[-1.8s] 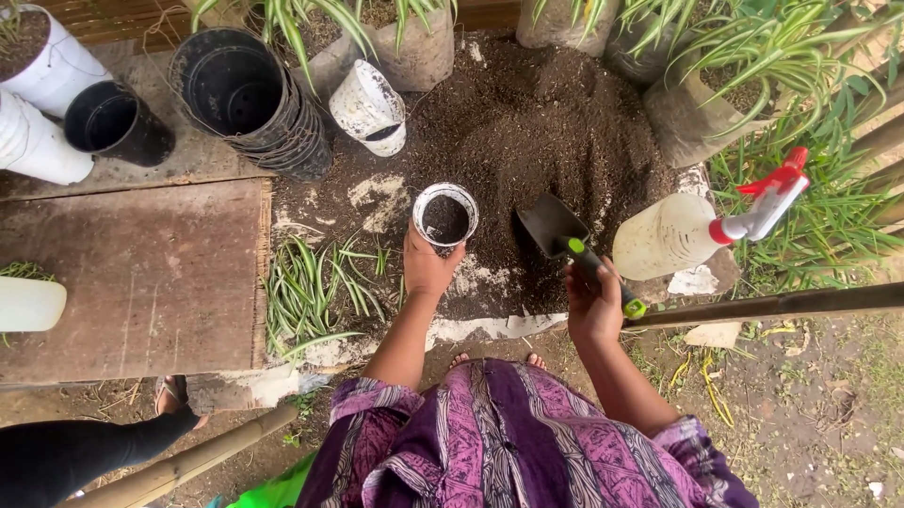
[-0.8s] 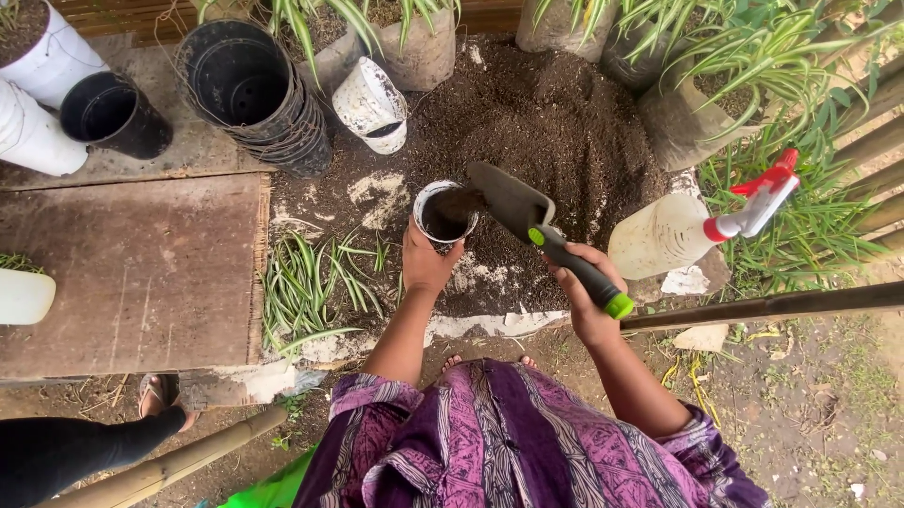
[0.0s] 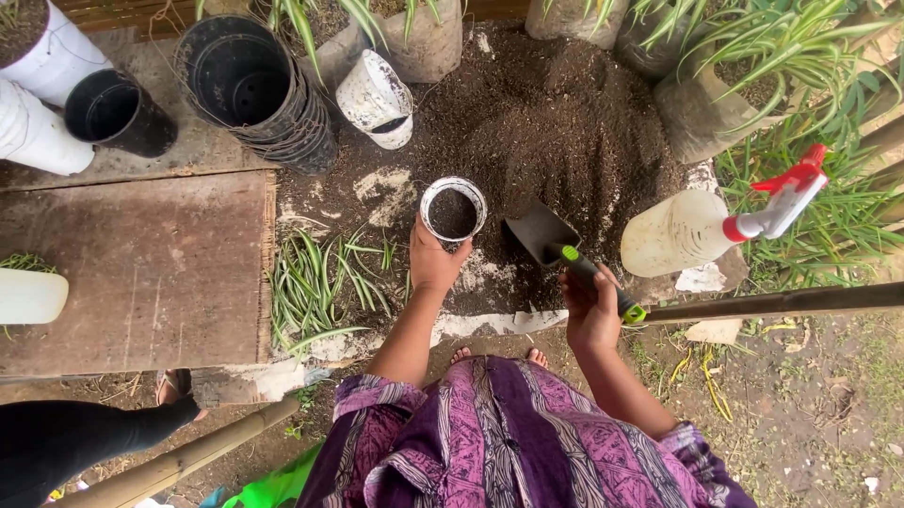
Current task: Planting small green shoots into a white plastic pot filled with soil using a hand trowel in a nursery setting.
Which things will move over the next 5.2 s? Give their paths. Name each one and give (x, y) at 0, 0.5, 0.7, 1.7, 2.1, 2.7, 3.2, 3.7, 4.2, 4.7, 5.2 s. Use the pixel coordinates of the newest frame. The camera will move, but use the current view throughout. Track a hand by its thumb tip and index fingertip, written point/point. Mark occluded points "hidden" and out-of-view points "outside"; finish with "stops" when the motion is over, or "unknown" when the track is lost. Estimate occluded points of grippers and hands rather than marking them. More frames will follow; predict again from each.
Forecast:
hand trowel with black and green handle: (568, 255) (587, 217) (552, 226) (588, 237) (589, 202) (544, 219) (598, 264) (582, 209) (564, 201) (493, 219) (497, 218)
right hand: (597, 276)/(601, 265) (618, 245)/(623, 228) (584, 260)/(595, 236) (615, 259)/(618, 247) (615, 229)/(620, 216) (567, 249)/(576, 226) (626, 288)/(629, 277) (607, 233)/(613, 222) (610, 219)/(606, 198) (517, 243)/(496, 224) (514, 248)/(499, 227)

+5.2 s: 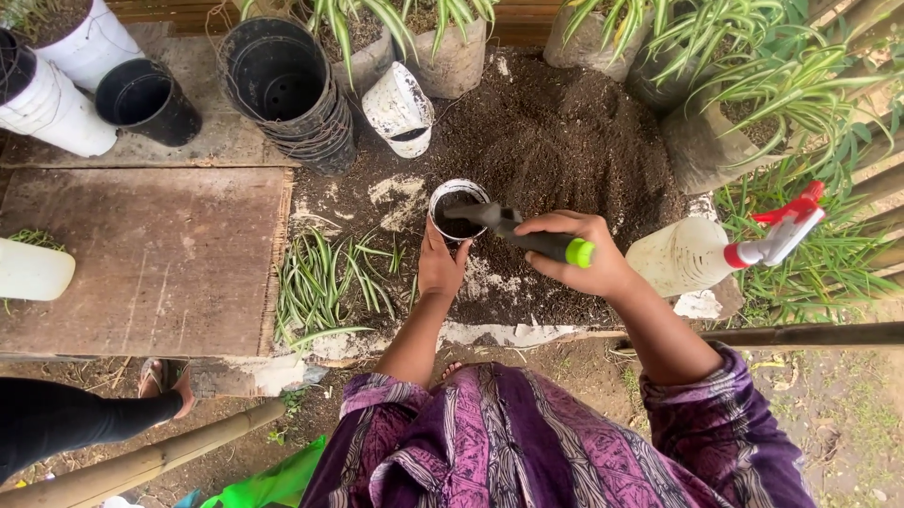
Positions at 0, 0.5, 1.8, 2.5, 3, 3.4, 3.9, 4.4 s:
hand trowel with black and green handle: (514, 227) (626, 292) (552, 232) (581, 284) (590, 226) (569, 233) (597, 279) (596, 259)
right hand: (529, 257)/(516, 235) (648, 319)/(656, 308) (570, 267)/(583, 246) (611, 307)/(615, 299) (616, 250)/(620, 241) (602, 263)/(609, 245) (628, 305)/(634, 292) (619, 284)/(627, 277)

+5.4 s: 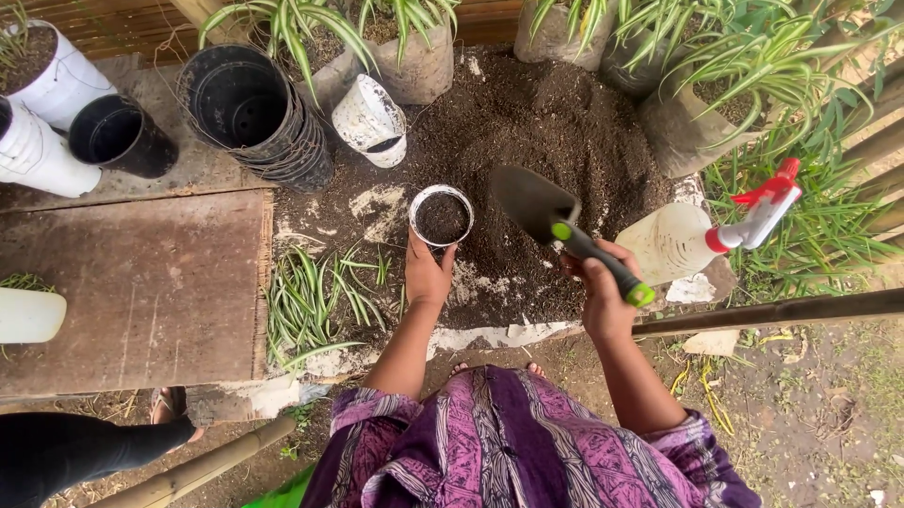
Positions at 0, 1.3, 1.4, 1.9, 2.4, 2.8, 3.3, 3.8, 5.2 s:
hand trowel with black and green handle: (561, 231) (545, 224) (529, 222) (495, 235) (587, 297) (576, 232) (568, 230) (504, 230) (573, 236)
right hand: (589, 260)/(599, 241) (589, 241)/(591, 224) (563, 242)/(567, 223) (517, 260)/(516, 241) (625, 313)/(613, 308) (605, 250)/(609, 246) (604, 255)/(607, 240) (520, 262)/(523, 238) (604, 262)/(607, 250)

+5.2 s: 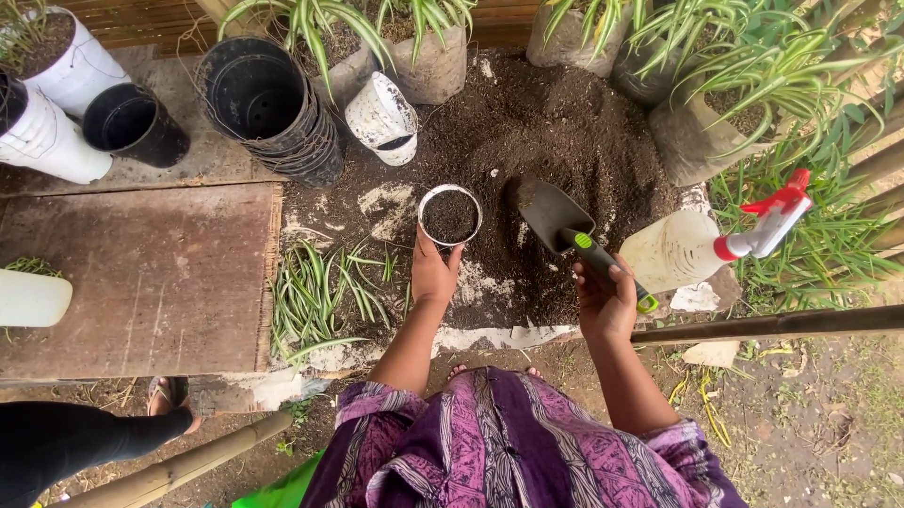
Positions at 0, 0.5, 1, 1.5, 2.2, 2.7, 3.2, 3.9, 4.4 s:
hand trowel with black and green handle: (582, 241) (520, 242) (511, 238) (504, 242) (504, 238) (571, 233) (564, 239) stops
small green shoot: hidden hidden hidden hidden hidden hidden hidden (407, 271) (422, 253)
left hand: (463, 245)/(418, 222) (460, 246)/(417, 226) (459, 246)/(418, 226) (460, 245)/(417, 224) (460, 243)/(419, 223) (388, 257)/(385, 244) (389, 272)/(384, 272) (414, 290)/(413, 280) (442, 260)/(439, 263)
right hand: (612, 269)/(615, 257) (538, 273)/(545, 251) (526, 271)/(529, 251) (522, 278)/(524, 260) (514, 280)/(513, 263) (558, 276)/(554, 256) (564, 287)/(554, 261) (460, 252)/(448, 180) (460, 262)/(451, 247)

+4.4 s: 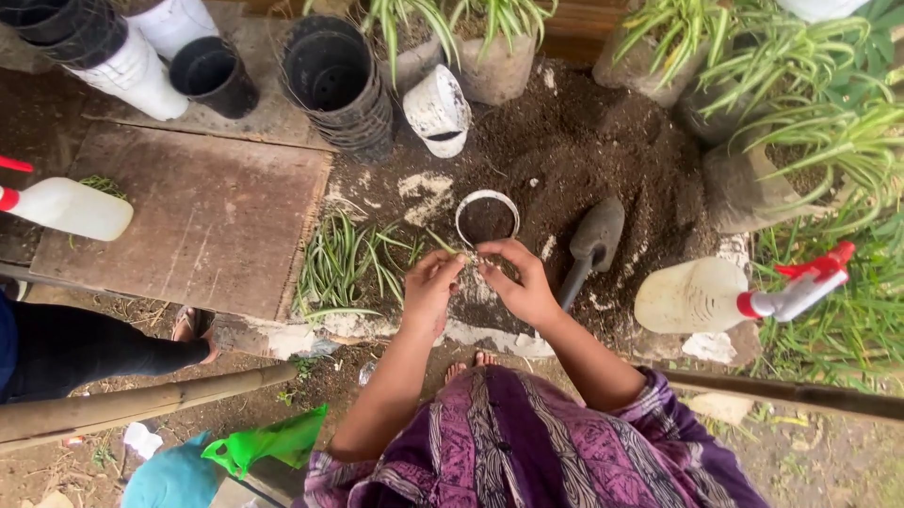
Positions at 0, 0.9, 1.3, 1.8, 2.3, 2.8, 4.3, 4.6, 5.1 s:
small green shoot: (448, 247) (471, 211) (476, 209) stops
small green shoot: hidden hidden hidden hidden hidden hidden (411, 252) (435, 245) (465, 237)
left hand: (465, 258)/(462, 260) (472, 209)/(475, 204) (476, 208)/(477, 204) (474, 214)/(474, 211) (468, 219)/(467, 195) (473, 226)/(475, 195) (408, 252)/(402, 247) (444, 252)/(439, 242) (465, 241)/(458, 238)
right hand: (482, 263)/(476, 247) (466, 254)/(483, 216) (465, 256)/(481, 221) (464, 257)/(482, 223) (477, 251)/(494, 209) (474, 259)/(486, 208) (513, 272)/(515, 237) (496, 269)/(510, 233) (479, 256)/(487, 235)

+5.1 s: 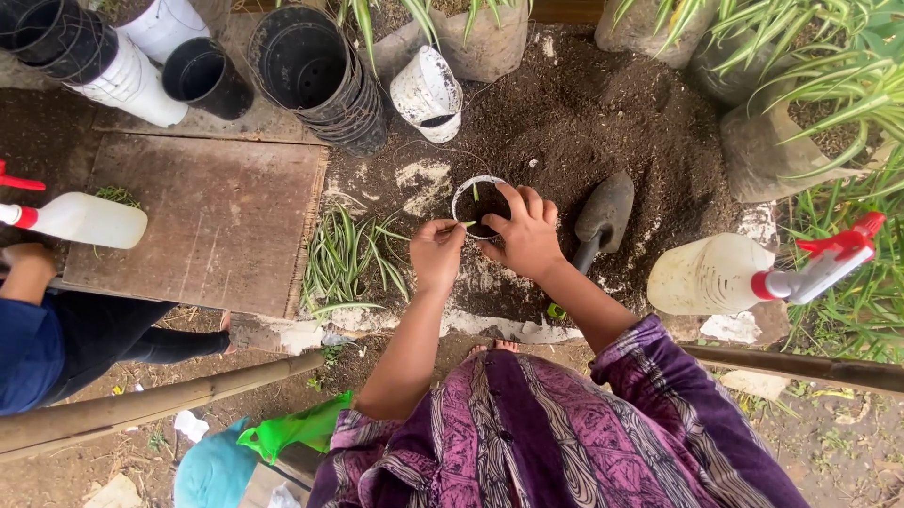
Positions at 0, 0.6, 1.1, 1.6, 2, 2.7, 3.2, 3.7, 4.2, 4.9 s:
small green shoot: (463, 224) (472, 222) (474, 221) (471, 215) (468, 210) (475, 210) (472, 211) (475, 209) (475, 209) hidden
small green shoot: hidden hidden hidden hidden hidden hidden hidden hidden (421, 238) (490, 205)
left hand: (464, 228)/(457, 225) (475, 223)/(470, 220) (472, 222)/(468, 220) (473, 220)/(468, 223) (473, 213)/(470, 219) (465, 219)/(473, 211) (470, 228)/(470, 222) (392, 254)/(391, 249) (419, 245)/(418, 244) (485, 216)/(482, 206)
right hand: (480, 243)/(488, 220) (482, 243)/(488, 223) (482, 246)/(485, 220) (484, 251)/(490, 219) (483, 254)/(485, 216) (488, 259)/(481, 229) (484, 255)/(486, 221) (530, 254)/(528, 224) (507, 246)/(519, 214) (482, 241)/(499, 211)

